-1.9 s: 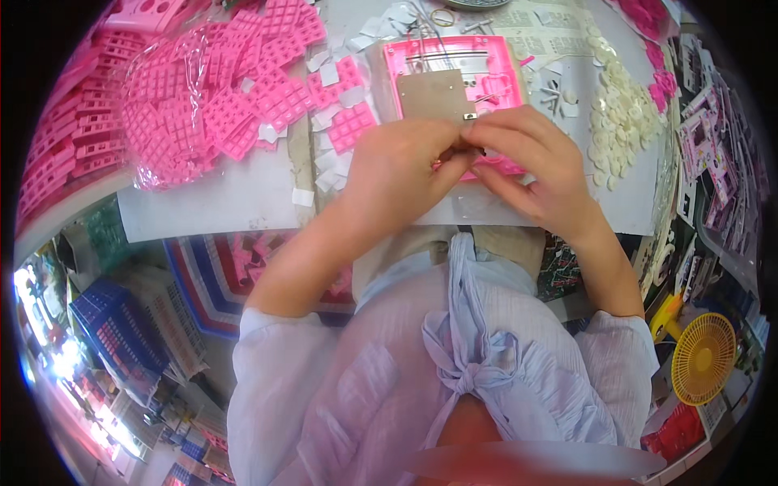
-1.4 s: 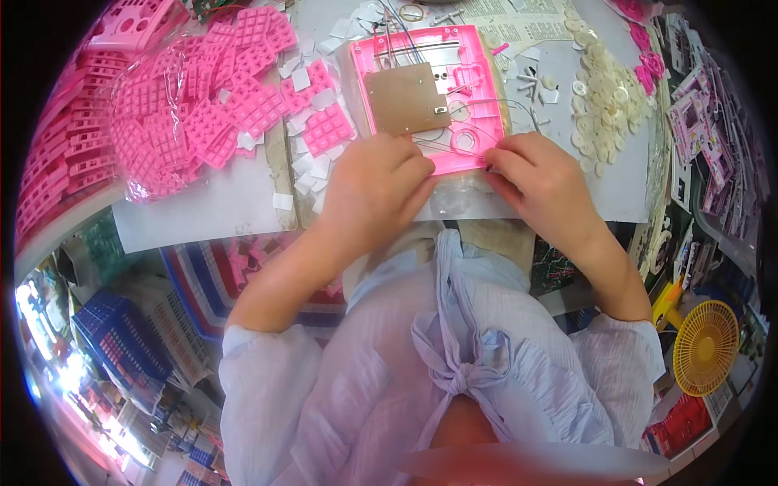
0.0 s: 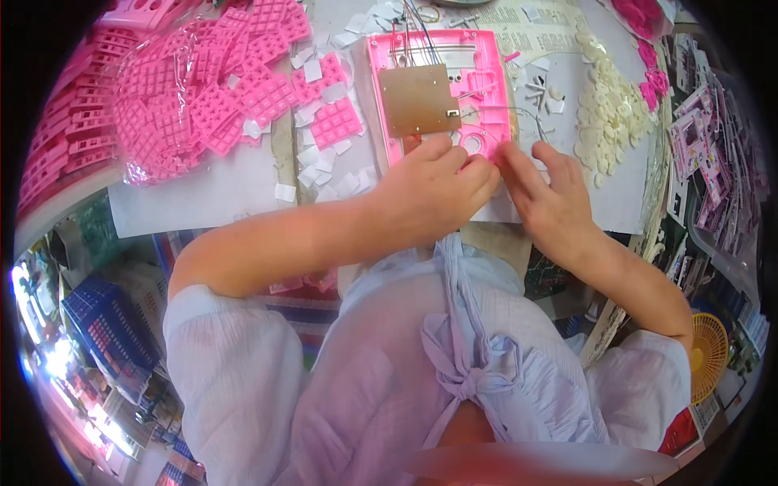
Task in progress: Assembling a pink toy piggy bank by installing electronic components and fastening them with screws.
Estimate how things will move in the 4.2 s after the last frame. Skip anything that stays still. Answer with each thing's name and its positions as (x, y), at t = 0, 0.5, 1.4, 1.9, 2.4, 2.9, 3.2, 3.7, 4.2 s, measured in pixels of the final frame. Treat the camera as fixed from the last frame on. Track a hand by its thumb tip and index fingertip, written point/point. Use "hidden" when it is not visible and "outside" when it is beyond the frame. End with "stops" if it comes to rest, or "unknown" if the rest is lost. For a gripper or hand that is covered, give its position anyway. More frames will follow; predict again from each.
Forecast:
left hand: (457, 196)/(483, 168) (406, 62)/(407, 42) (409, 86)/(425, 71) (406, 66)/(410, 54) (440, 67)/(439, 64) (449, 74)/(440, 71) (432, 63)/(430, 52) (437, 65)/(433, 61) (438, 62)/(436, 60)
right hand: (518, 189)/(502, 164) (428, 50)/(441, 52) (426, 37)/(394, 12) (448, 53)/(448, 45) (466, 105)/(473, 101) (478, 95)/(477, 83) (473, 88)/(469, 77) (470, 85)/(464, 73) (480, 91)/(464, 81)

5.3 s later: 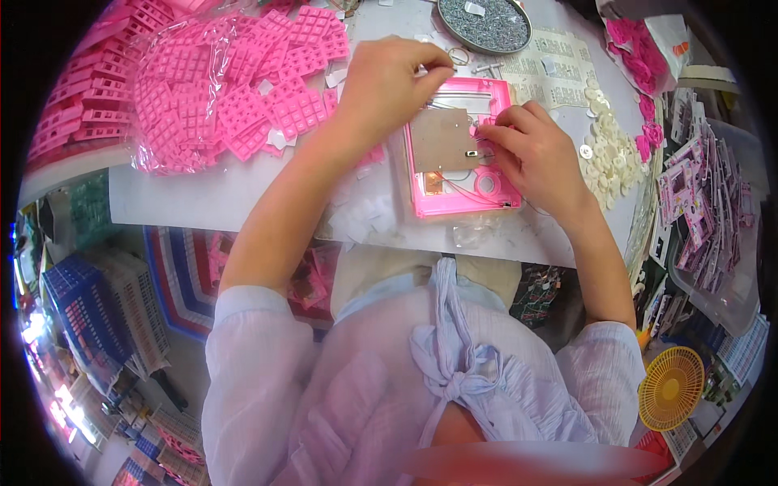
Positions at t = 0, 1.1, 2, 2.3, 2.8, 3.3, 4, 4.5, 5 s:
black plastic roller mechanism: hidden outside (459, 142) (458, 142) (457, 151) (453, 156) stops
left hand: (448, 77)/(441, 66) (437, 133)/(437, 124) (431, 116)/(433, 107) (432, 121)/(433, 111) (427, 141)/(434, 131) (444, 130)/(436, 132) (446, 130)/(434, 123) (439, 135)/(438, 127) (443, 137)/(435, 134)
right hand: (501, 147)/(489, 133) outside (482, 162)/(465, 116) (475, 164)/(468, 113) (476, 170)/(462, 127) (478, 172)/(462, 137) (474, 164)/(465, 140) (475, 171)/(466, 128) (473, 174)/(461, 140)

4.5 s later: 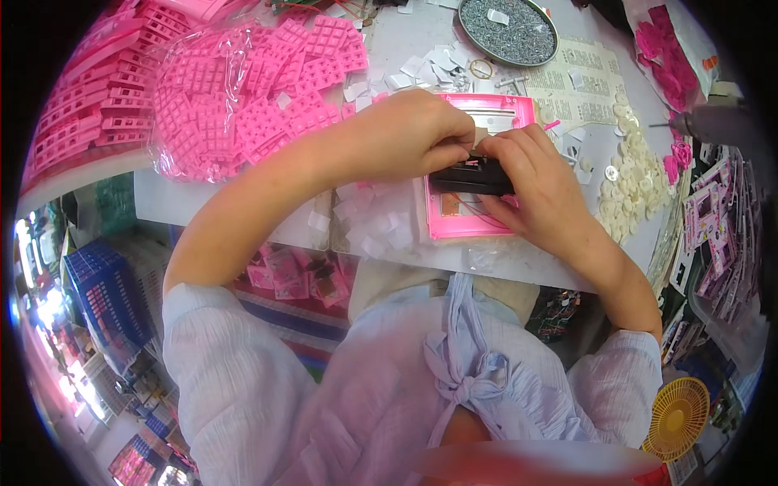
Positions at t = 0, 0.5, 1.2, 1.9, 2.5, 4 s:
gray electric screwdriver: (720, 125) (720, 125) (720, 125) (705, 116) (693, 109) (622, 268)
left hand: (458, 156)/(457, 146) (463, 157)/(454, 153) (469, 153)/(460, 153) (501, 38)/(499, 35) (540, 73)/(531, 66) (469, 203)/(467, 160)

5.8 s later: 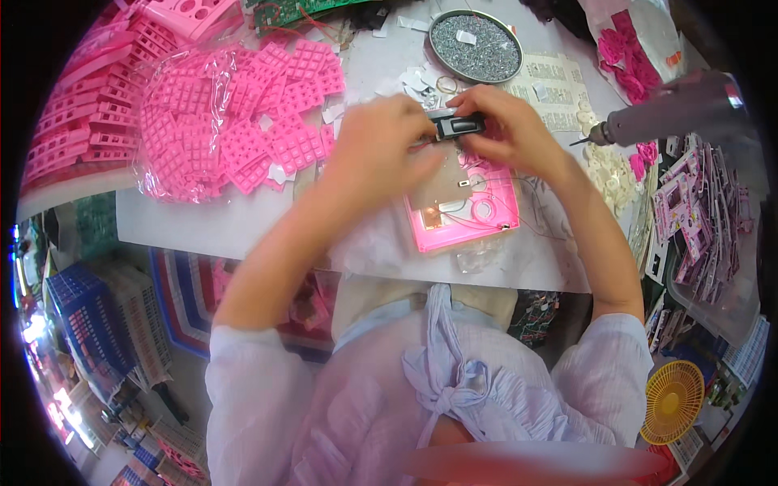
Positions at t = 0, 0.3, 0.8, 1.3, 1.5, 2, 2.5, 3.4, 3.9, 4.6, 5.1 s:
black plastic roller mechanism: (450, 126) (453, 143) (462, 143) (462, 143) (462, 143) (468, 141) (443, 128) hidden hidden hidden hidden
gray electric screwdriver: (671, 112) (671, 112) (633, 64) (656, 173) (653, 173) (601, 95) (673, 88) stops
magenta round plastic knob: hidden hidden hidden hidden hidden hidden hidden (487, 180) (475, 199) stops
left hand: (437, 152)/(427, 124) (462, 56)/(460, 55) (473, 111)/(471, 106) (475, 177)/(477, 171) (476, 175)/(475, 167) (465, 158)/(464, 138) (426, 151)/(428, 126) (484, 201)/(474, 182) (457, 265)/(468, 218) unknown
right hand: (469, 139)/(463, 115) (486, 156)/(478, 124) (630, 67)/outside (649, 178)/(624, 148) (633, 167)/(605, 139) (538, 77)/(537, 92) (568, 90)/(552, 43) (501, 191)/(503, 167) (486, 188)/(489, 179) (553, 190)/(553, 183) (555, 218)/(558, 214)

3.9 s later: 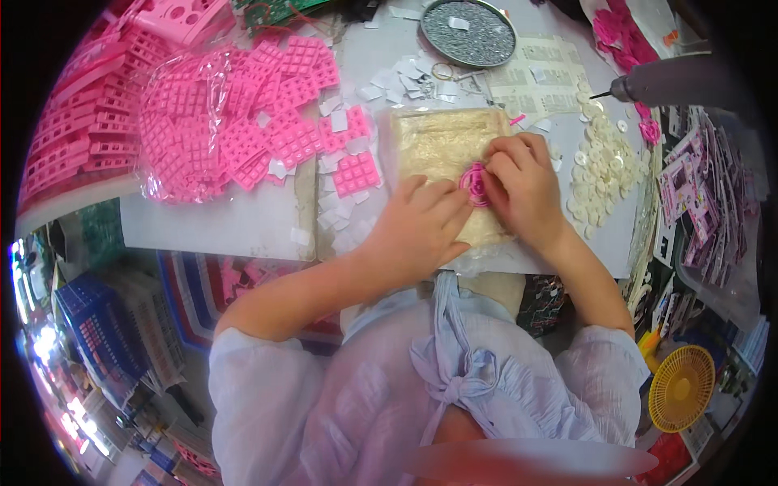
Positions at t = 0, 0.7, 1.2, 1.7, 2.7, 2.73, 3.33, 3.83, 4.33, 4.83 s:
pink toy panel with keypad holes: hidden hidden hidden (459, 99) (411, 132) (405, 133) (462, 145) (464, 132) (455, 139) (456, 145)
printed Hello Kitty faceplate card: hidden hidden hidden hidden (692, 182) (692, 174) (452, 192) (434, 177) (434, 166) (437, 170)
right hand: (488, 173)/(490, 163) (556, 173)/(555, 166) (559, 200)/(561, 196) (521, 155)/(510, 115) (699, 194)/(699, 196) (703, 193)/(702, 191) (507, 198)/(513, 138) (483, 192)/(490, 151) (483, 219)/(488, 150) (476, 243)/(482, 145)

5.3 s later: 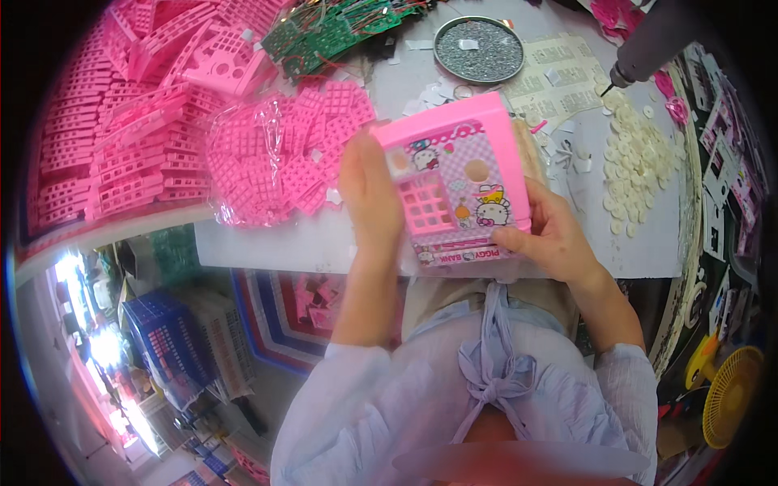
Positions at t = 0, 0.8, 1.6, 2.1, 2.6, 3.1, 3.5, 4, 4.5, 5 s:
gray electric screwdriver: (658, 39) (658, 39) (658, 39) (658, 39) (658, 39) (658, 39) (658, 39) (658, 39) (597, 14) outside
pink toy panel with keypad holes: (455, 170) (462, 143) (488, 193) stops
printed Hello Kitty faceplate card: (449, 197) (457, 161) hidden hidden hidden hidden hidden hidden hidden hidden
left hand: (365, 138)/(386, 127) (384, 145)/(411, 157) (454, 272)/(466, 245) (481, 259)/(496, 214) (485, 257)/(497, 213) (492, 257)/(500, 213) (494, 256)/(500, 214) (482, 99)/(477, 91) (486, 61)/(481, 61) (481, 51)/(477, 53)
right hand: (496, 235)/(485, 178) (500, 207)/(498, 152) (546, 195)/(523, 160) (550, 168)/(538, 140) (608, 86)/(603, 79) (522, 193)/(522, 184) (523, 190)/(524, 179) (524, 193)/(523, 174) (606, 73)/(591, 57) outside

